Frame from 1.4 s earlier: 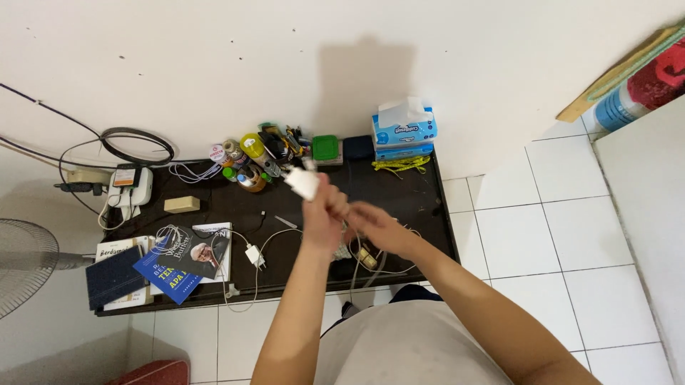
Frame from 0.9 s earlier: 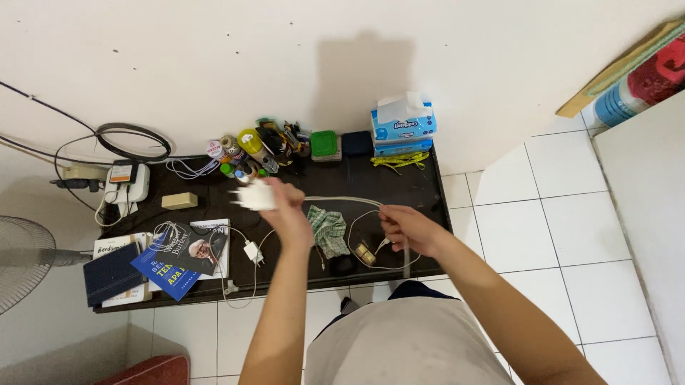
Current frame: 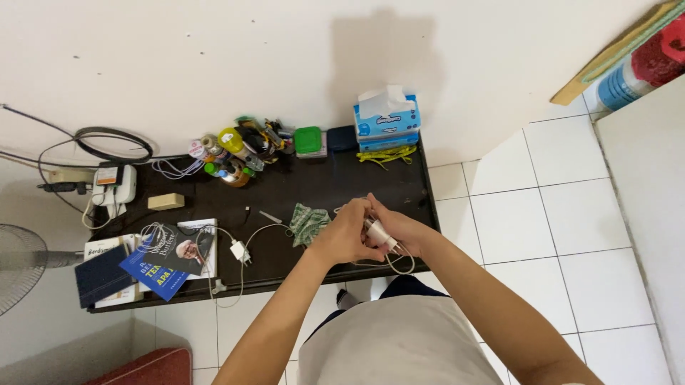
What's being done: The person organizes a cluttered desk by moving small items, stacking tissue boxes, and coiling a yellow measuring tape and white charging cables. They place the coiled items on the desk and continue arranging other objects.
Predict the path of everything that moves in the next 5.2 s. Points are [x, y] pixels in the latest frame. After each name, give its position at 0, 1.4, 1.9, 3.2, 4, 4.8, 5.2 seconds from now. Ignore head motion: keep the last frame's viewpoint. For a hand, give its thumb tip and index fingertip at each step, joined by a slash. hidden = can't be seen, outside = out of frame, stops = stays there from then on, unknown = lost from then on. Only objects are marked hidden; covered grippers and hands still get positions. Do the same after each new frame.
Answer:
white charger with cable: [379, 235] [395, 149] [396, 139] [403, 153] stops
white charger with cable: [381, 237] [381, 237] [381, 237] [381, 237] [383, 225] [410, 164] [408, 160]
left hand: [389, 262]/[369, 212] [378, 178]/[379, 170] [375, 174]/[373, 156] [377, 210]/[374, 203] [385, 226]/[376, 217] [386, 180]/[392, 189] [357, 142]/[369, 152]
right hand: [367, 195]/[358, 228] [396, 164]/[394, 163] [394, 163]/[390, 150] [398, 197]/[393, 176] [400, 198]/[397, 190] [424, 149]/[406, 155] [426, 145]/[403, 155]

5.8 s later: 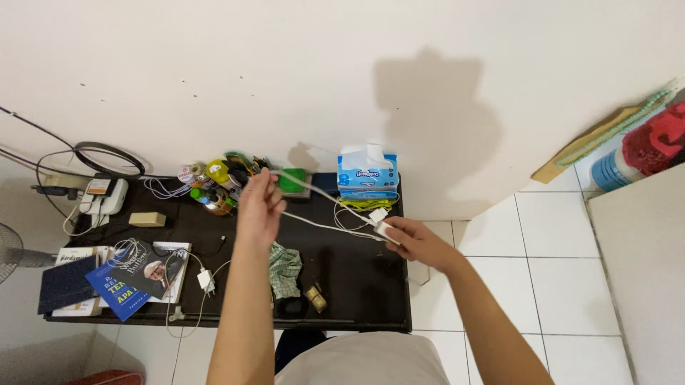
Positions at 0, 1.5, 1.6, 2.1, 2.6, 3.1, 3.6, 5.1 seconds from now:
white charger with cable: [378, 215] [378, 215] [378, 215] [378, 215] [378, 215] [378, 215] [378, 215] [369, 234]
white charger with cable: [386, 231] [413, 224] [413, 222] [380, 225] [397, 213] [358, 247] [361, 248] [371, 247]
left hand: [265, 169]/[273, 181] [250, 210]/[245, 214] [252, 216]/[246, 218] [376, 257]/[365, 209] [326, 194]/[323, 215] [292, 191]/[306, 203] [317, 193]/[335, 201] [351, 256]/[355, 212]
right hand: [388, 229]/[377, 231] [413, 221]/[406, 230] [414, 220]/[407, 227] [373, 226]/[368, 223] [398, 220]/[394, 212] [352, 262]/[361, 245] [342, 252]/[346, 247] [369, 251]/[370, 240]

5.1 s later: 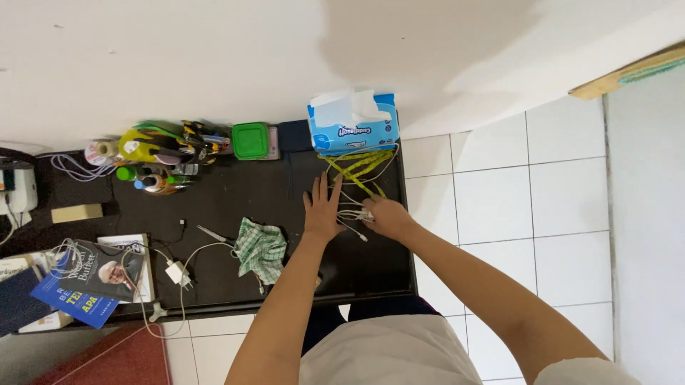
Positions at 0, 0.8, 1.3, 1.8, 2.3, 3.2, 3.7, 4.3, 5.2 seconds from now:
white charger with cable: [362, 205] [355, 214] [350, 256] [329, 275] [279, 286] [293, 304] [233, 366] [163, 353] [238, 343]
white charger with cable: [365, 215] [361, 215] [356, 236] [343, 265] [330, 266] [301, 293] [241, 348] [178, 340] [266, 322]
yellow measuring tape: [359, 168] [356, 172] [351, 191] [348, 202] [342, 214] [304, 230] [302, 247] [350, 253] [305, 264]
left hand: [342, 228]/[340, 175] [343, 222]/[329, 211] [316, 238]/[303, 218] [327, 265]/[334, 256] [292, 274]/[287, 271] [279, 258]/[290, 264] [237, 307]/[253, 311] [159, 289]/[181, 292] [168, 300]/[160, 318]
right hand: [363, 221]/[363, 204] [367, 221]/[362, 204] [331, 249]/[340, 242] [317, 263]/[333, 257] [317, 279]/[325, 254] [301, 302]/[284, 269] [295, 257]/[311, 267] [300, 202]/[327, 226] [269, 223]/[292, 250]

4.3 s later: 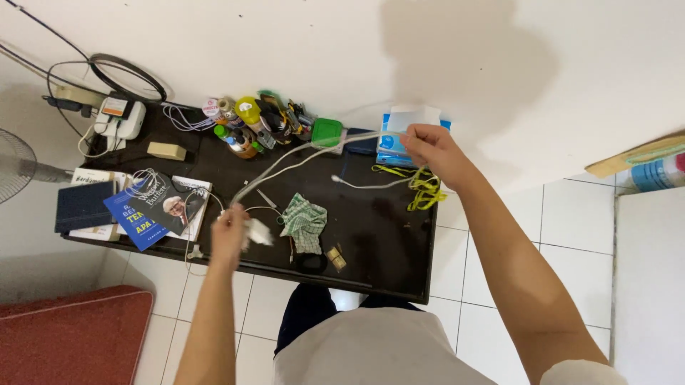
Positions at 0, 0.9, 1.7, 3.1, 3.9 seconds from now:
white charger with cable: [253, 232] [327, 225] [335, 208] [361, 189] [262, 231]
white charger with cable: [260, 232] [347, 221] [355, 208] [371, 204] [272, 240]
yellow measuring tape: [422, 186] [383, 192] [397, 184] [407, 174] [407, 174]
left hand: [239, 206]/[250, 218] [293, 177]/[283, 187] [273, 182]/[283, 207] [367, 184]/[364, 208] [129, 192]/[145, 216]
right hand: [402, 137]/[417, 156] [370, 152]/[377, 179] [370, 206]/[382, 190] [387, 187]/[384, 158] [265, 217]/[272, 171]

